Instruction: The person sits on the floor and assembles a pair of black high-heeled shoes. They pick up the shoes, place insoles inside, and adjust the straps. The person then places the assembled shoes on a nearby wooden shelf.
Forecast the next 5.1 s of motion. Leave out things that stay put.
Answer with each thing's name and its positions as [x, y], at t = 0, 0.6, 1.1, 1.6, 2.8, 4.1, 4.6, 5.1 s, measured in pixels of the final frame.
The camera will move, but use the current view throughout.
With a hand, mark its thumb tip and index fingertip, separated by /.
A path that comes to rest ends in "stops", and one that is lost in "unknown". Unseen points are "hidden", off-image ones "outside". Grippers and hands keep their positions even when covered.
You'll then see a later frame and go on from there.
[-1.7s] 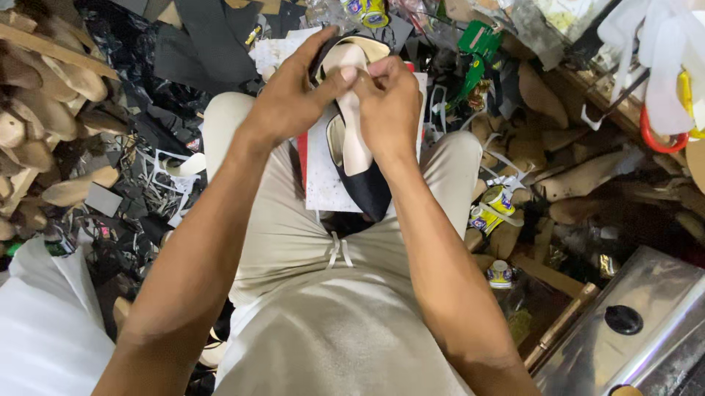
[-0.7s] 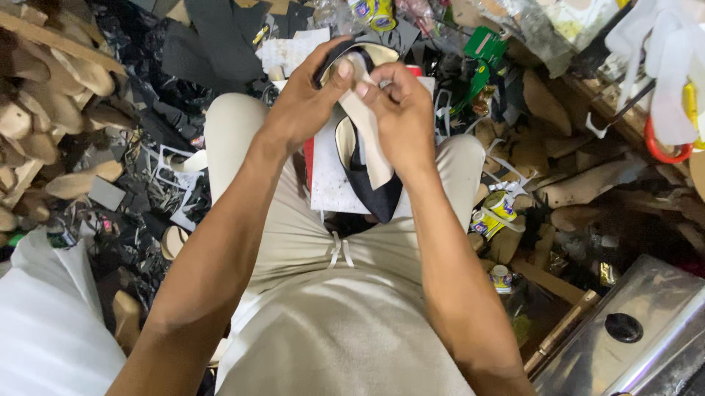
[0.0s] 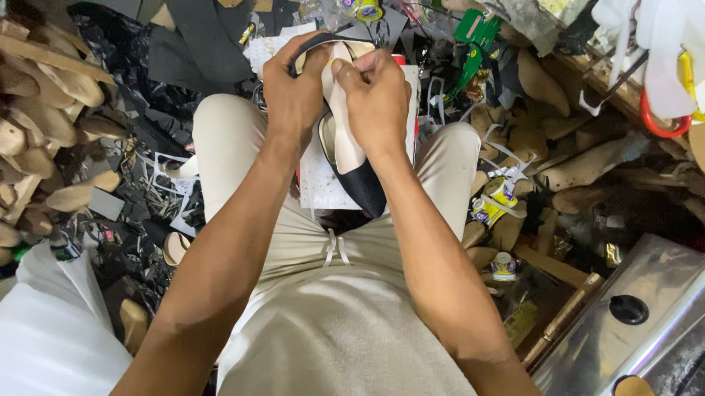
left hand: [326, 48]/[328, 35] [331, 44]/[332, 33] [332, 50]/[337, 34] [330, 48]/[334, 37] [331, 34]/[334, 31] [339, 41]/[343, 39] [340, 39]/[345, 37] [344, 41]/[342, 32]
right hand: [338, 61]/[355, 73] [354, 95]/[348, 51] [373, 104]/[358, 48] [357, 98]/[351, 51] [352, 109]/[353, 55] [346, 107]/[352, 73] [347, 116]/[351, 67] [346, 114]/[350, 66]

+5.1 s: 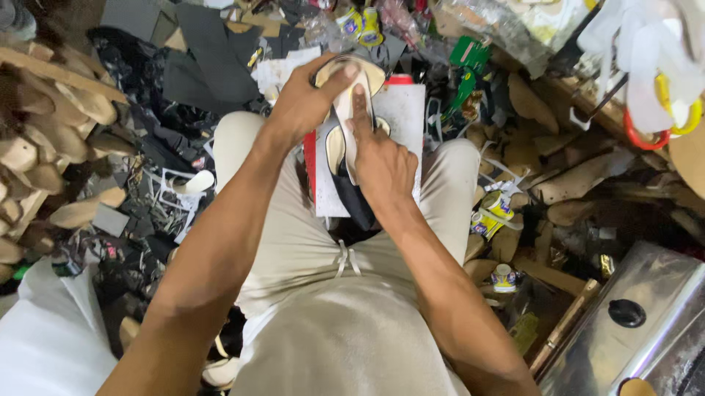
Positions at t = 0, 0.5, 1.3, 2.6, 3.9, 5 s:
black pointed high-heeled shoe: [347, 143] [346, 142] [344, 146] [359, 147] [376, 136] [375, 154]
beige insole: [347, 119] [348, 122] [345, 122] [359, 130] [370, 155] [376, 174]
left hand: [355, 67]/[351, 60] [356, 69]/[350, 56] [334, 74]/[335, 57] [336, 76]/[336, 55] [342, 240]/[303, 180] [369, 185]/[333, 148]
right hand: [354, 132]/[358, 89] [356, 134]/[366, 93] [350, 140]/[358, 98] [357, 73]/[360, 58] [403, 49]/[423, 13] [389, 179]/[389, 180]

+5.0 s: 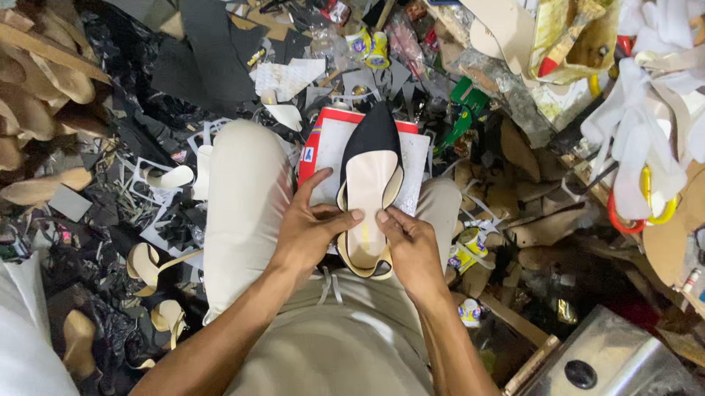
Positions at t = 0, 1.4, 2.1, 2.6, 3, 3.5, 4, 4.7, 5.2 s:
black pointed high-heeled shoe: [369, 187] [366, 184] [371, 182] [373, 183] [363, 179] [360, 175] [362, 178] [363, 175] [356, 177]
left hand: [359, 219]/[328, 172] [349, 195]/[332, 153] [364, 180]/[343, 121] [365, 168]/[353, 121] [338, 177]/[346, 131] [343, 169]/[335, 124] [346, 169]/[341, 117] [349, 167]/[346, 113] [340, 170]/[341, 118]
right hand: [379, 215]/[377, 213] [376, 190]/[384, 187] [376, 177]/[408, 159] [377, 168]/[412, 135] [367, 174]/[395, 150] [364, 171]/[394, 147] [371, 157]/[400, 137] [370, 164]/[396, 120] [362, 160]/[395, 119]

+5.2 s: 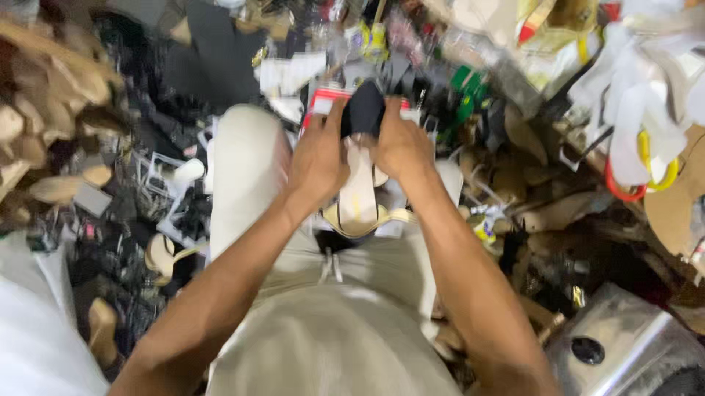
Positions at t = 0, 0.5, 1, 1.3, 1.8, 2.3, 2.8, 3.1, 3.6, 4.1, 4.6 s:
black pointed high-heeled shoe: [359, 157] [365, 162] [369, 154] [367, 142] [366, 130] [358, 139] [362, 129] [360, 128] [354, 131] stops
beige insole: [357, 185] [363, 185] [366, 180] [366, 173] [363, 160] [353, 163] [359, 153] [354, 155] stops
left hand: [343, 150]/[341, 97] [342, 152]/[346, 95] [361, 148]/[333, 98] [358, 145]/[347, 113] [346, 136]/[340, 107] [336, 136]/[333, 108] [344, 124]/[339, 92] [341, 125]/[336, 93] [336, 129]/[330, 93] stops
right hand: [364, 141]/[397, 99] [387, 145]/[400, 104] [391, 137]/[400, 117] [389, 135]/[389, 122] [378, 124]/[384, 108] [361, 133]/[364, 118] [385, 123]/[390, 92] [371, 135]/[387, 92] [363, 165]/[384, 97] [373, 134]/[380, 101] [373, 129]/[380, 92]

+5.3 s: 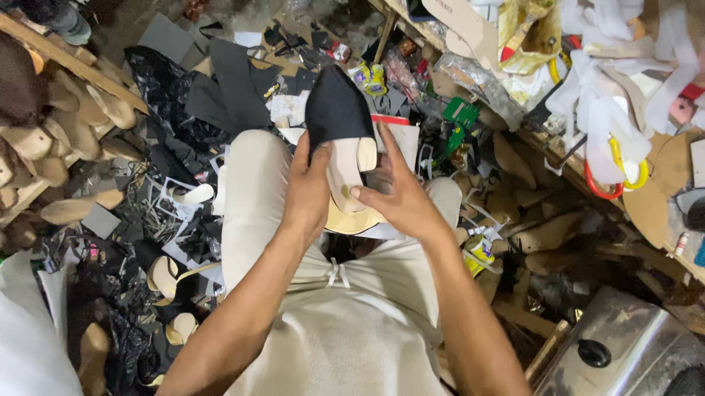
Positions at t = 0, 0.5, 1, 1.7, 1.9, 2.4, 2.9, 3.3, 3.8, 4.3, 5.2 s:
black pointed high-heeled shoe: [343, 147] [356, 126] [379, 182] [381, 201] [372, 189] [357, 172] [375, 178] [378, 190] [369, 190] [355, 188] [350, 187]
beige insole: [345, 173] [384, 147] [386, 162] [386, 193] [374, 187] [354, 155] [371, 166] [371, 180] [362, 174] [342, 156] [338, 158]
left hand: [326, 147]/[320, 125] [277, 134]/[335, 126] [383, 151]/[389, 152] [382, 169]/[360, 148] [377, 152]/[362, 101] [328, 105]/[335, 103] [351, 120]/[350, 104] [346, 130]/[351, 123] [337, 135]/[337, 126] [354, 164]/[331, 117] [348, 174]/[326, 114]
right hand: [362, 187]/[386, 128] [431, 160]/[437, 135] [447, 134]/[475, 91] [403, 153]/[396, 121] [383, 147]/[375, 116] [360, 141]/[361, 138] [370, 124]/[377, 132] [355, 131]/[364, 135] [413, 133]/[411, 109] [357, 158]/[348, 129] [342, 155]/[335, 136]

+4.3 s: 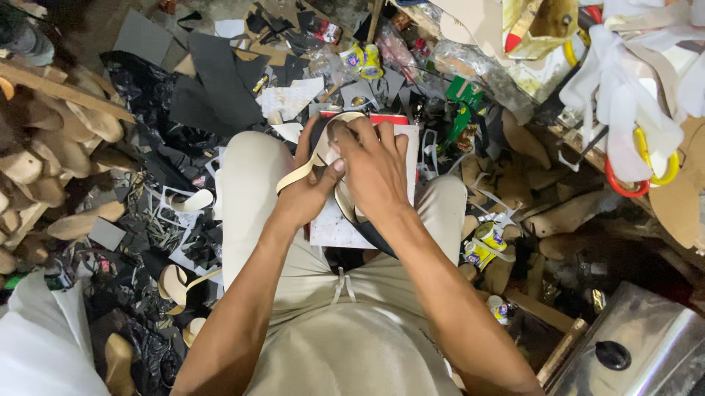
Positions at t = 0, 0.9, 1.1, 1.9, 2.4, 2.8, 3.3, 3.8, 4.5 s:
black pointed high-heeled shoe: [350, 189] [346, 188] [345, 185] [347, 188] [351, 189] [351, 192] [348, 193] [332, 194] [386, 270]
beige insole: [334, 156] [330, 159] [330, 157] [343, 163] [346, 162] [346, 169] [339, 168] [333, 183] [396, 260]
left hand: [348, 164]/[319, 113] [342, 175]/[313, 110] [328, 163]/[306, 118] [305, 153]/[305, 121] [327, 145]/[316, 117] [333, 144]/[322, 113] [327, 158]/[312, 116] [314, 137]/[317, 103] [393, 190]/[396, 106]
right hand: [351, 157]/[338, 126] [334, 155]/[324, 136] [340, 156]/[330, 143] [348, 154]/[356, 151] [353, 160]/[360, 158] [354, 171]/[344, 133] [341, 169]/[327, 139] [345, 181]/[341, 144] [431, 243]/[440, 203]

